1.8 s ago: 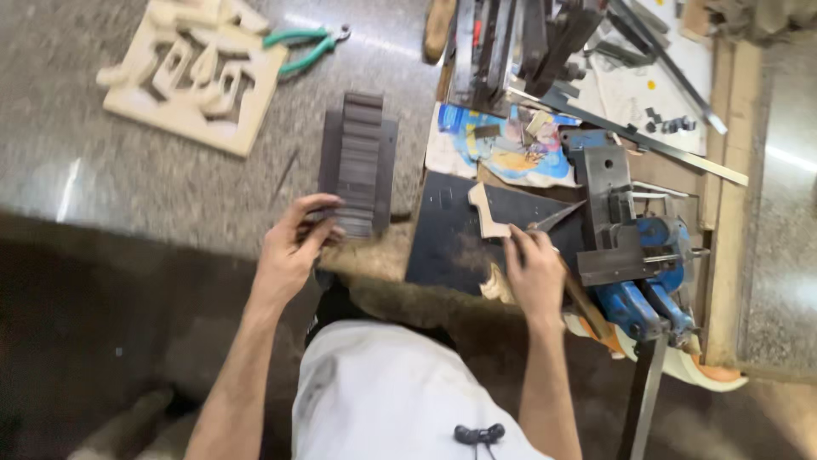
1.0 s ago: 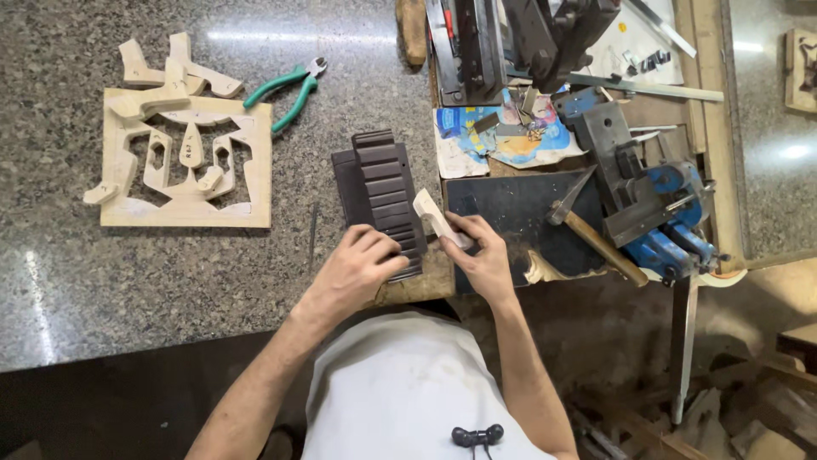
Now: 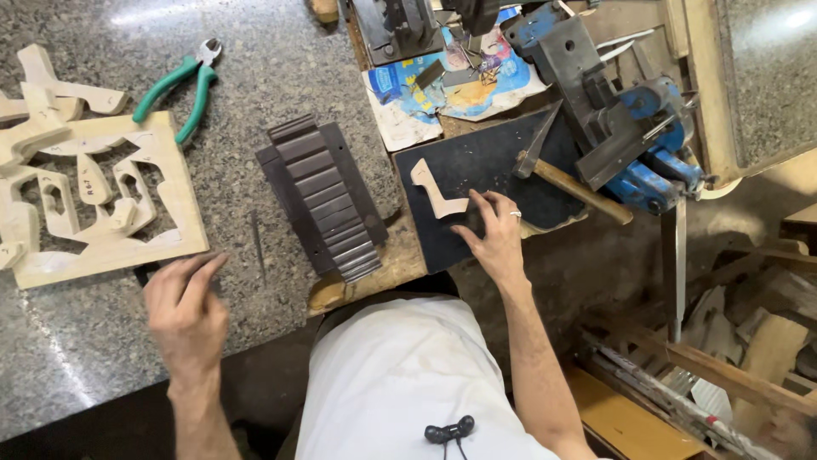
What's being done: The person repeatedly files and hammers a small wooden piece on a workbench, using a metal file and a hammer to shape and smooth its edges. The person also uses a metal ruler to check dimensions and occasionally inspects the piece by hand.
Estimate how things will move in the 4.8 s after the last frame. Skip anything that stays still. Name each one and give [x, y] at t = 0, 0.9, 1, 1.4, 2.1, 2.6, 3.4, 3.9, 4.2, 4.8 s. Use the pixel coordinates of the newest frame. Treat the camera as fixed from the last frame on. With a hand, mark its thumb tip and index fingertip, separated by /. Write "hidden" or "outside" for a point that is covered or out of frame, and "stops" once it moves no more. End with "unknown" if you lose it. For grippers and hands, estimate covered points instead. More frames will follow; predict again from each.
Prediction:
small angular wooden piece: [435, 192] [436, 192] [432, 190] [426, 168] [441, 178] stops
thin blue steel strip: hidden outside outside outside [507, 215] [456, 219] [439, 198] [443, 194] [450, 197] [590, 131]
long steel lever of the blue bender: [675, 271] [675, 271] [675, 271] [675, 271] [675, 271] [675, 271] [675, 271] [675, 271] [675, 271] [649, 268]
bent dark metal strip: [160, 270] [179, 277] stops
left hand: [209, 276]/[222, 251] [443, 218]/[447, 195] [437, 216]/[442, 192] [421, 206]/[434, 171] [477, 240]/[481, 215] [421, 245]/[429, 231] [414, 233]/[419, 216] [430, 219]/[439, 202] [426, 227]/[439, 207] [566, 130]/[578, 111]
right hand: [456, 226]/[474, 189] outside outside outside [505, 234]/[498, 224] [473, 215]/[473, 205] [466, 199]/[454, 189] [462, 198]/[450, 189] [460, 202]/[449, 191] [658, 295]/[674, 288]

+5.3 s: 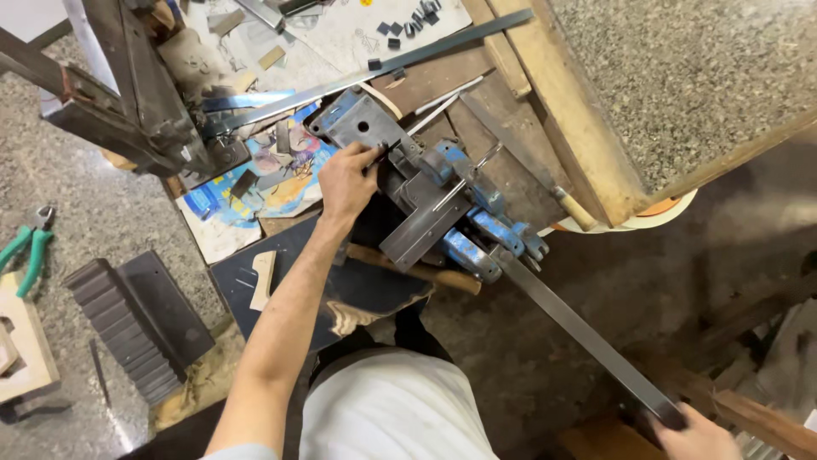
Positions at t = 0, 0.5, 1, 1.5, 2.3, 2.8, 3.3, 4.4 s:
thin blue steel strip: [378, 155] [379, 151] [249, 229] [94, 389] [28, 396] [101, 368] [56, 335] [56, 335]
long steel lever of the blue bender: [590, 339] [569, 314] [531, 352] stops
left hand: [373, 159]/[379, 144] [373, 156]/[383, 142] [279, 228]/[276, 212] [92, 441]/[78, 430] [60, 447]/[53, 444] [25, 402]/[23, 384] [118, 355]/[86, 330] [37, 334]/[43, 306]
right hand: [641, 414]/[646, 402] [627, 395]/[636, 383] [543, 295]/[549, 274] [176, 326]/[157, 296] [99, 348]/[96, 352] [122, 336]/[125, 321] [118, 234]/[131, 218] [155, 250]/[171, 235]

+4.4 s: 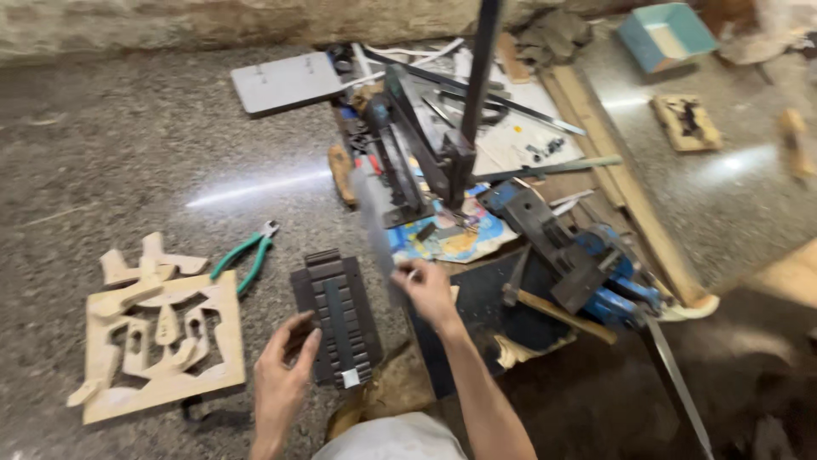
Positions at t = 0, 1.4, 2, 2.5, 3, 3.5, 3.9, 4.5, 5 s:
long flat dark metal bar: [374, 220] [294, 435] outside outside [232, 434] [281, 403] [305, 394] [312, 386] [314, 389]
wooden-handled hammer: [551, 312] [551, 312] [551, 312] [551, 312] [551, 312] [551, 312] [551, 312] [551, 312] [525, 330]
left hand: [315, 336]/[305, 316] [295, 390]/[307, 382] [293, 452]/[299, 445] [261, 453]/[259, 452] [254, 427]/[259, 391] [282, 415]/[274, 421] [297, 404]/[299, 393] [292, 403]/[299, 386] [302, 407]/[307, 392]
right hand: [394, 275]/[397, 267] [504, 379]/[479, 345] [415, 356]/[404, 336] [326, 336]/[344, 299] [352, 344]/[357, 333] [347, 341]/[354, 323] [344, 341]/[350, 324] [510, 294]/[522, 267] [511, 319]/[508, 301]

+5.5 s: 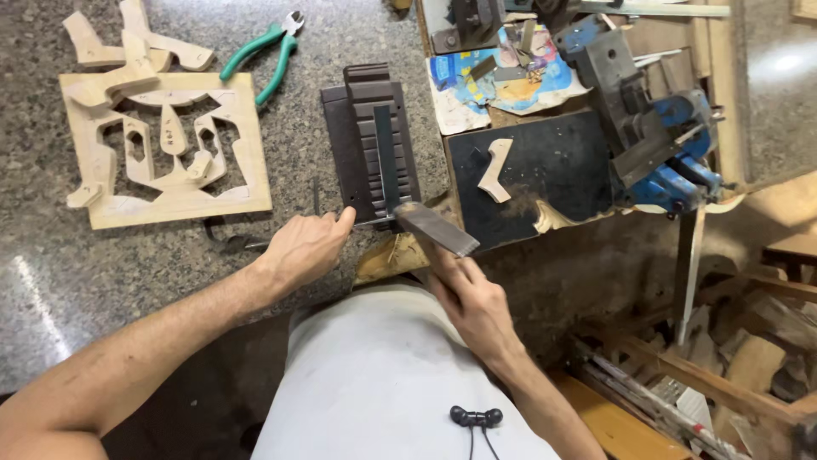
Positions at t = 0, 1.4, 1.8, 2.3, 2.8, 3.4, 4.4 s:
small angular wooden piece: [494, 170] [494, 170] [494, 170] [493, 176] [498, 191] [502, 207] [520, 215]
thin blue steel strip: [387, 161] [377, 179] [453, 228] [385, 151] [419, 162] [451, 167] [447, 168]
long flat dark metal bar: [347, 226] [287, 140] [298, 123] [311, 138] stops
wooden-handled hammer: [447, 262] [560, 224] stops
left hand: [329, 234]/[335, 222] [294, 159]/[280, 145] [304, 149]/[290, 129] [409, 180]/[414, 172] [442, 219]/[441, 173] [474, 242]/[468, 173] [477, 258]/[470, 177]
right hand: [435, 282]/[438, 241] [405, 255]/[401, 222] [442, 229]/[440, 218] [483, 201]/[500, 185] [498, 220]/[501, 193] [494, 242]/[503, 223] [487, 282]/[531, 248]

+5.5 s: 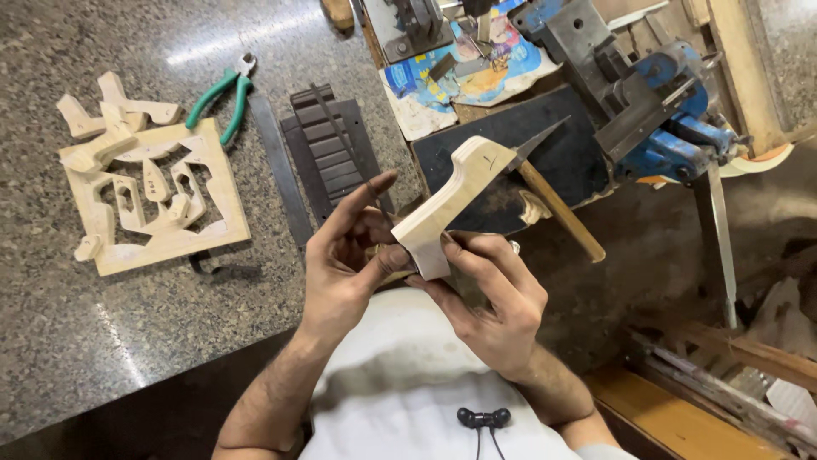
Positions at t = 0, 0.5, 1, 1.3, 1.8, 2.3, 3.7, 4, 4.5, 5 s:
small angular wooden piece: [447, 204] [436, 176] [444, 163] stops
thin blue steel strip: [351, 166] [347, 171] [375, 199] [435, 216] [573, 88] [573, 68] [564, 75] [562, 73] [570, 59] [646, 60]
long steel lever of the blue bender: [717, 245] [717, 245] [717, 245] [717, 245] [691, 243] [670, 272] [662, 274] [654, 268] [650, 262] [678, 255]
left hand: [410, 254]/[384, 176] [381, 207]/[366, 183] [393, 240]/[388, 242] [416, 240]/[446, 204] [560, 110]/[582, 70] [559, 88]/[578, 57] [549, 88]/[567, 68] [544, 90]/[559, 72] [558, 75]/[564, 69] [645, 71]/[654, 35]
right hand: [418, 276]/[444, 236] [434, 204]/[441, 184] [439, 222]/[434, 214] [493, 211]/[478, 208] [678, 274]/[717, 254] [722, 331]/[733, 331] [694, 319]/[696, 317] [693, 322]/[694, 324] [687, 318]/[692, 318] [705, 278]/[709, 272]

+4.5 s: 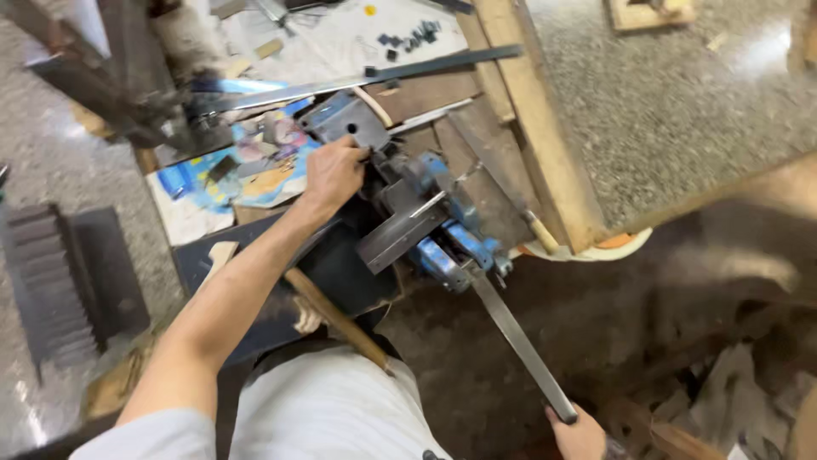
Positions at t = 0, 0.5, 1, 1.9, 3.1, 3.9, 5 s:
small angular wooden piece: [220, 259] [220, 259] [220, 265] [220, 276] [82, 296] [89, 298] [83, 304]
thin blue steel strip: [365, 153] [366, 177] [156, 286] [22, 348] outside outside outside
long steel lever of the blue bender: [523, 345] [517, 350] [473, 379] stops
left hand: [354, 170]/[361, 163] [367, 187]/[369, 152] [150, 312]/[132, 318] [15, 355]/[50, 314] outside/[4, 309] outside [16, 365]/[3, 340]
right hand: [552, 415]/[563, 412] [539, 380]/[548, 371] [240, 356]/[236, 341] [198, 301]/[212, 281] [56, 362]/[60, 336] [57, 381]/[45, 345] [47, 386]/[44, 346]

